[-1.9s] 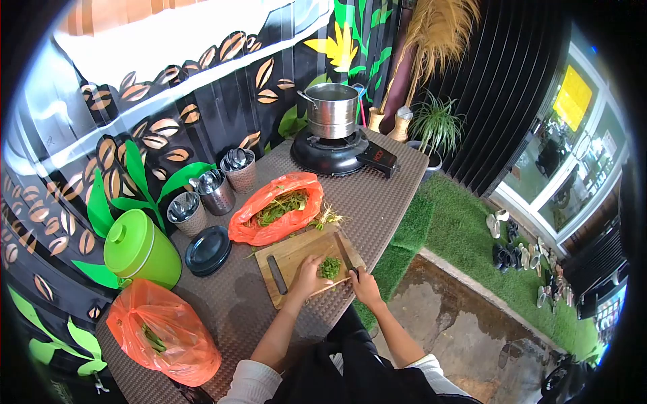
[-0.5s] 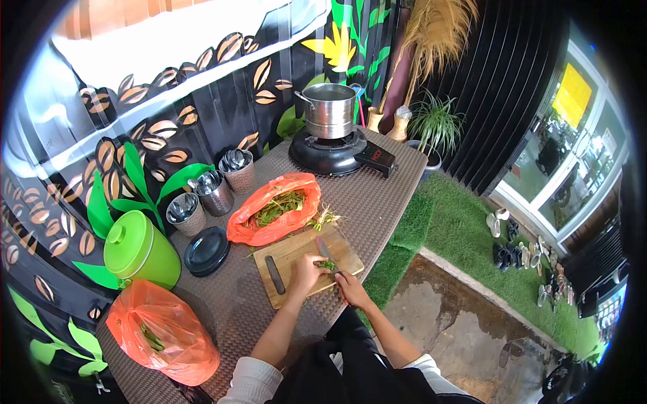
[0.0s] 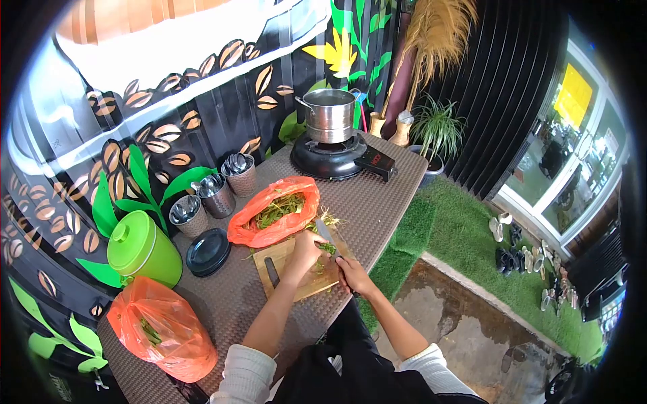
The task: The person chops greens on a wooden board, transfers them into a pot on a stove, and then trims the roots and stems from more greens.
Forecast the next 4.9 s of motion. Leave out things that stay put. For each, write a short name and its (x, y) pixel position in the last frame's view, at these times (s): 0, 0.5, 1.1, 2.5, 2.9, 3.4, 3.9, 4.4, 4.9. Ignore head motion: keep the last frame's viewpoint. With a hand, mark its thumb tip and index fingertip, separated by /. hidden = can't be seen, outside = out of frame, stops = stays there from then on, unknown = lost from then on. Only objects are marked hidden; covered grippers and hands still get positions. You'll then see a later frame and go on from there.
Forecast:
black-handled kitchen knife: (331, 245) (353, 150) hidden (349, 86) (353, 91) (344, 160) (335, 255) (322, 275) (328, 274)
pile of chopped greens: (327, 248) (342, 152) (334, 98) (332, 107) stops
left hand: (328, 251)/(326, 238) (344, 153)/(339, 141) (334, 81)/(336, 78) (336, 92)/(335, 91) (340, 94)/(339, 92) (322, 166)/(321, 165) (311, 273)/(307, 266) (313, 281)/(312, 276) (311, 271)/(314, 266)
right hand: (340, 255)/(339, 269) (358, 152)/(356, 164) unknown

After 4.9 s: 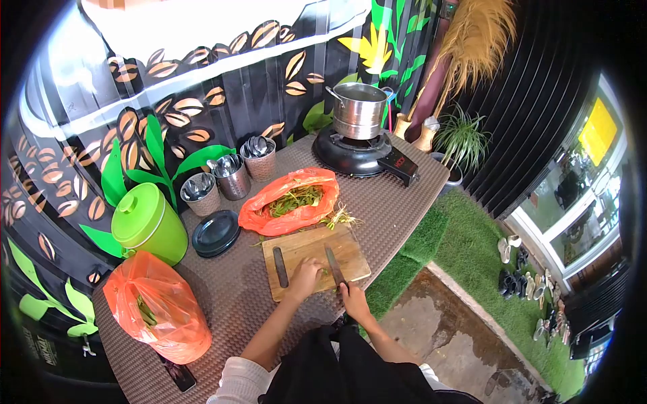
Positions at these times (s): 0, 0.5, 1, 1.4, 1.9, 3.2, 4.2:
black-handled kitchen knife: (337, 274) (328, 271) (345, 245) (387, 125) (383, 84) (383, 88) (334, 173)
small pinch of chopped greens: (325, 271) (321, 271) (337, 241) (373, 123) (372, 85) hidden hidden
left hand: (320, 268)/(323, 263) (325, 274)/(324, 263) (338, 239)/(338, 232) (377, 117)/(377, 111) (374, 78)/(377, 75) (374, 90)/(374, 85) (297, 193)/(299, 193)
right hand: (342, 282)/(347, 286) (334, 283)/(337, 289) (353, 251)/(349, 264) (394, 127)/(387, 138) (388, 87)/(384, 95) (388, 92)/(384, 99) (340, 178)/(336, 188)

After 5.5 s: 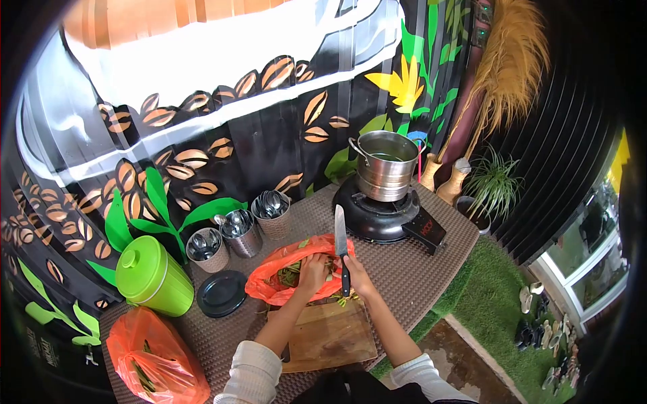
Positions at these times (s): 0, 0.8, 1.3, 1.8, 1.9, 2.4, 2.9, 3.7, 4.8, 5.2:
black-handled kitchen knife: (342, 248) (357, 267) (348, 351) (340, 368) (340, 368) (338, 359) (353, 346) (364, 340) (340, 363) (339, 351)
bunch of leafy green stalks: (315, 269) (282, 288) (309, 343) (301, 352) (302, 354) (301, 354) (302, 354) (314, 352) (328, 362) (330, 359)
left hand: (326, 263)/(326, 256) (308, 276)/(305, 270) (326, 338)/(325, 336) (326, 345)/(324, 340) (325, 345)/(324, 341) (325, 346)/(323, 342) (322, 349)/(325, 343) (324, 345)/(323, 339) (332, 344)/(339, 338) (335, 339)/(340, 337)
right hand: (346, 253)/(337, 257) (362, 273)/(349, 278) (353, 365)/(353, 368) (346, 385)/(355, 381) (345, 386)/(354, 384) (342, 372)/(350, 371) (364, 356)/(371, 352) (369, 354)/(375, 353) (351, 373)/(358, 364) (351, 364)/(356, 354)

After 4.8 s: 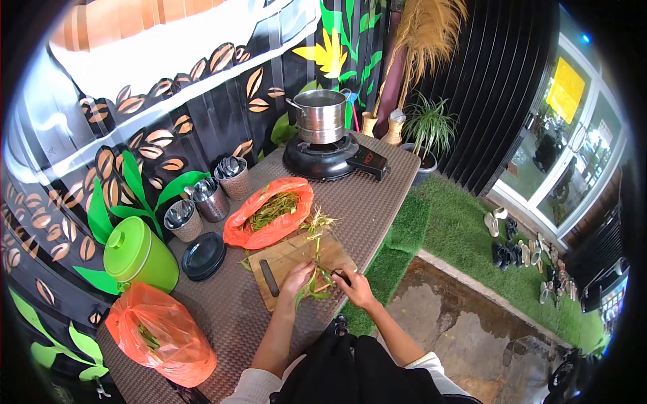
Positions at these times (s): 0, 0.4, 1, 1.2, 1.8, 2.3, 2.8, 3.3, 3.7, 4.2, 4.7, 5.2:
black-handled kitchen knife: (323, 268) (319, 254) (314, 232) (313, 219) (317, 211) (321, 209) (327, 214) (322, 217) (324, 215) (336, 220) (313, 262) (315, 257)
bunch of leafy green stalks: (313, 277) (314, 270) (312, 250) (312, 240) (310, 231) (308, 231) (306, 235) (309, 238) (308, 240) (310, 242) (311, 265) (314, 273)
left hand: (312, 261)/(317, 256) (313, 253)/(317, 251) (313, 238)/(316, 234) (313, 227)/(317, 222) (309, 214)/(313, 212) (304, 217)/(308, 212) (305, 220)/(307, 220) (313, 218)/(311, 218) (313, 218)/(309, 225) (309, 225)/(309, 222) (309, 248)/(313, 242) (312, 253)/(316, 247)
right hand: (337, 273)/(339, 265) (332, 263)/(334, 254) (330, 238)/(331, 227) (330, 225)/(331, 216) (326, 216)/(327, 212) (329, 212)/(330, 211) (333, 214)/(327, 221) (329, 216)/(323, 224) (333, 217)/(328, 226) (344, 227)/(340, 232) (323, 272)/(322, 262) (330, 271)/(330, 256)

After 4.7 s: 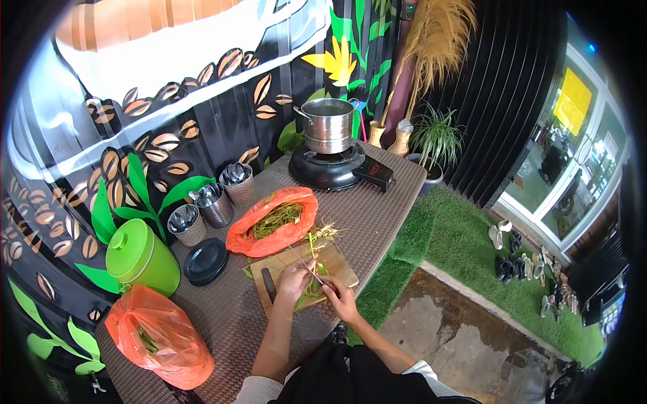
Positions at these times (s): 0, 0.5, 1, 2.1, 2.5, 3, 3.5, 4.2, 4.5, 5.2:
black-handled kitchen knife: (314, 275) (317, 269) (324, 267) (316, 270) (322, 275) (320, 273) (352, 255) (332, 282) (327, 284) (321, 278)
bunch of leafy green stalks: (312, 277) (315, 285) (324, 286) (319, 293) (311, 282) (316, 276) (313, 274) (315, 276) (316, 276) (321, 278)
left hand: (311, 260)/(315, 254) (314, 265)/(318, 259) (326, 268)/(329, 258) (318, 267)/(323, 264) (303, 266)/(305, 267) (305, 266)/(307, 264) (303, 263)/(302, 263) (308, 261)/(307, 264) (311, 261)/(310, 261) (317, 265)/(318, 262)
right hand: (324, 285)/(323, 275) (330, 284)/(331, 269) (334, 280)/(335, 267) (327, 282)/(329, 267) (329, 275)/(329, 286) (330, 273)/(330, 282) (359, 264)/(354, 261) (340, 290)/(336, 278) (339, 291)/(335, 277) (338, 292)/(330, 281)

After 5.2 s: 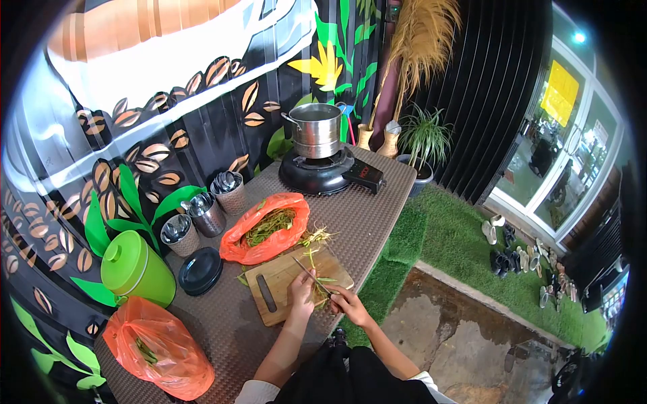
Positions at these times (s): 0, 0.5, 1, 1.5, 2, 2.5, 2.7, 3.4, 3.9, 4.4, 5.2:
black-handled kitchen knife: (316, 282) (320, 282) (322, 278) (308, 276) (313, 272) (322, 272) (344, 262) (322, 281) (316, 275) (317, 274) (326, 276)
bunch of leafy green stalks: (316, 282) (317, 280) (322, 284) (311, 285) (301, 278) (305, 277) (305, 277) (309, 276) (311, 279) (296, 280) (303, 282)
left hand: (311, 269)/(312, 266) (312, 270)/(315, 267) (320, 275)/(323, 267) (308, 276)/(308, 269) (299, 273)/(296, 268) (300, 273)/(296, 269) (301, 272)/(295, 268) (310, 275)/(304, 268) (312, 276)/(306, 267) (307, 277)/(299, 269) (315, 279)/(310, 271)
right hand: (333, 294)/(325, 284) (332, 295)/(325, 284) (333, 293)/(333, 281) (319, 289)/(320, 276) (320, 280)/(319, 271) (329, 277)/(324, 268) (349, 270)/(345, 263) (330, 289)/(326, 278) (328, 289)/(324, 276) (324, 279)/(318, 272) (335, 287)/(326, 283)

